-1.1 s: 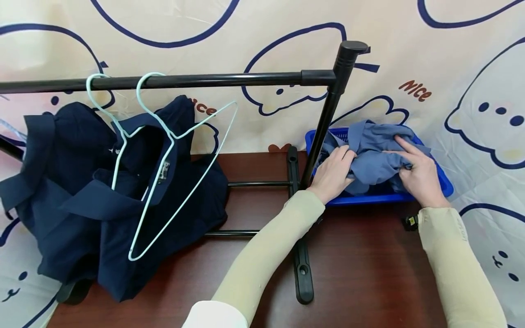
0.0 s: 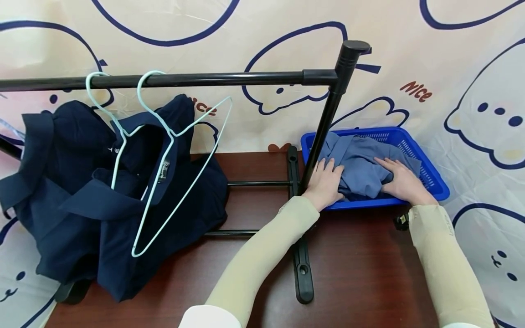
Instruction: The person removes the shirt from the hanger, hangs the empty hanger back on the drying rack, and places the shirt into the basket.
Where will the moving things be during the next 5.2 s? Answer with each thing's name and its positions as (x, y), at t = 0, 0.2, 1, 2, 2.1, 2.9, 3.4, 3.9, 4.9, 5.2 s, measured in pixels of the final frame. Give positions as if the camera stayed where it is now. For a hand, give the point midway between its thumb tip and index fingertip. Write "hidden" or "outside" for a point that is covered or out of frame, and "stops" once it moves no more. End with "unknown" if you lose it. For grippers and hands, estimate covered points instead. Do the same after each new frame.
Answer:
light blue shirt: (365, 164) (366, 164) (377, 167) stops
left hand: (339, 181) (343, 179) (328, 192) (251, 185) (245, 185) (200, 189) (180, 187) (165, 189) (155, 184) (142, 183)
right hand: (373, 172) (373, 171) (373, 148) (331, 155) (320, 155) (257, 101) (229, 82) stops

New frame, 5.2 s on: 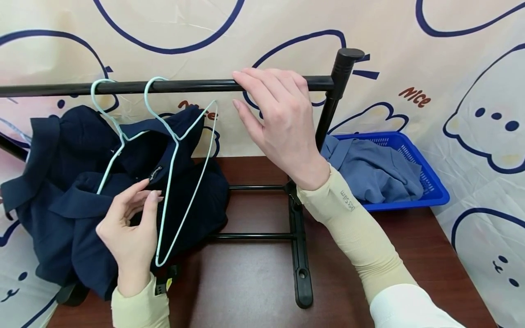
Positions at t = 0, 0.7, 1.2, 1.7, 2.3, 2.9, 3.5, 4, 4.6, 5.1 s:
navy polo shirt: (152, 196) (161, 194) (173, 187) (164, 174) (177, 187) (186, 206) (195, 208) (212, 211) (230, 230) (236, 241)
mint green wire hanger: (123, 145) (128, 143) (137, 141) (109, 138) (123, 166) (178, 179) (182, 187) (200, 183) (214, 197) (228, 211)
left hand: (145, 185) (130, 182) (142, 183) (124, 184) (140, 202) (176, 208) (175, 211) (187, 210) (195, 228) (199, 238)

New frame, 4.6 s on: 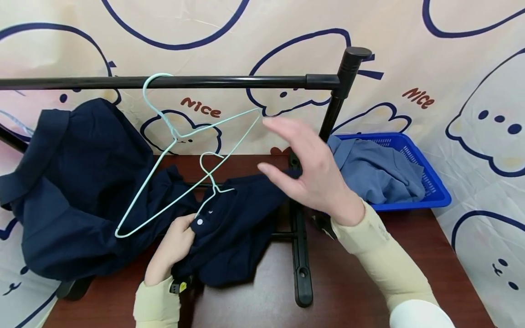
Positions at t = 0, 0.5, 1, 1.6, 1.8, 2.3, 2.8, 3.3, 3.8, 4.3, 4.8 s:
navy polo shirt: (231, 228) (236, 238) (265, 240) (298, 247) (297, 245) (292, 244) (291, 243) (294, 244) (297, 240) (300, 244) (302, 241)
mint green wire hanger: (216, 194) (229, 208) (264, 211) (314, 214) (309, 207) (309, 202) (306, 197) (316, 202) (326, 206) (332, 210) (351, 202)
left hand: (196, 225) (199, 234) (231, 234) (258, 226) (264, 220) (256, 224) (253, 217) (261, 217) (267, 218) (271, 225) (246, 217)
right hand: (256, 146) (275, 213) (305, 225) (362, 231) (361, 237) (357, 233) (355, 215) (342, 207) (325, 204) (326, 210) (346, 200)

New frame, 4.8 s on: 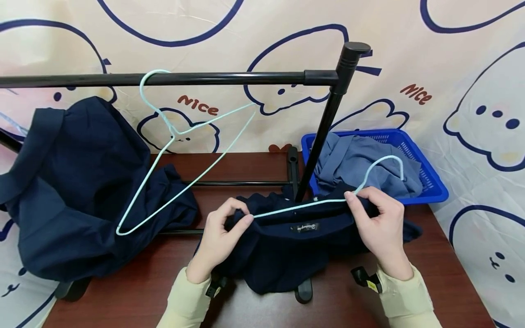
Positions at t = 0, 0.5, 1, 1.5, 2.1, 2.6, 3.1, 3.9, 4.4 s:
navy polo shirt: (302, 239) (312, 237) (314, 242) (303, 247) (303, 249) (287, 251) (283, 251) stops
mint green wire hanger: (350, 199) (374, 187) (351, 191) (314, 205) (285, 215) (265, 217) (249, 217) (217, 216) (176, 209)
left hand: (245, 215) (251, 240) (268, 219) (247, 220) (256, 219) (255, 211) (241, 215) (210, 210) (167, 204)
right hand: (345, 197) (376, 186) (351, 189) (313, 201) (283, 211) (263, 212) (266, 210) (275, 212) (284, 211)

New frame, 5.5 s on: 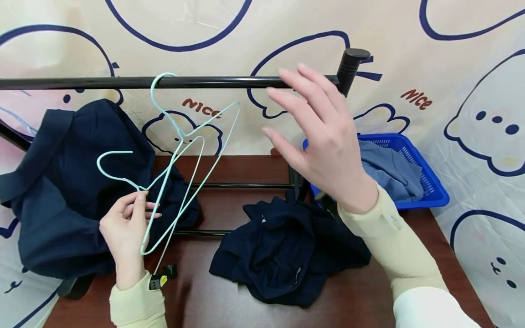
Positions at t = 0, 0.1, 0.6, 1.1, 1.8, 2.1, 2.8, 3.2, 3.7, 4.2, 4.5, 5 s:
mint green wire hanger: (149, 193) (148, 190) (132, 163) (115, 152) (107, 129) (112, 133) (102, 140) stops
left hand: (139, 192) (137, 190) (123, 162) (105, 148) (94, 126) (100, 132) (138, 133) (184, 168) (235, 201) (271, 217) (273, 245) (270, 247)
right hand: (264, 111) (255, 94) (244, 78) (242, 79) (242, 78) (241, 77) (241, 77) (234, 77) (235, 77) (235, 84) (249, 150) (295, 244)

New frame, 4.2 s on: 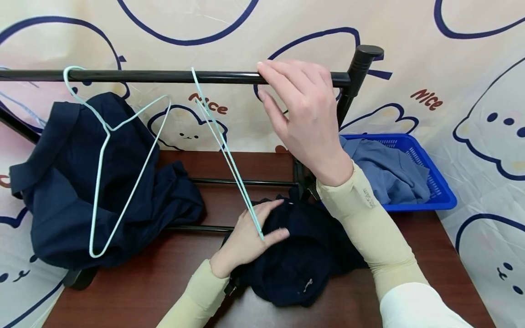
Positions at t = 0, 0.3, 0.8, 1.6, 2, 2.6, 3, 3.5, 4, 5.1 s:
navy polo shirt: (294, 251) (299, 254) (300, 257) (302, 258) (302, 255) (319, 235) (388, 181) (421, 135) (381, 168) (371, 170)
left hand: (280, 215) (281, 243) (277, 245) (289, 246) (282, 240) (300, 225) (371, 190) (391, 147) (360, 168) (347, 178)
right hand: (252, 80) (265, 148) (304, 243) (307, 257) (309, 245) (332, 225) (414, 184) (450, 131) (399, 156) (376, 172)

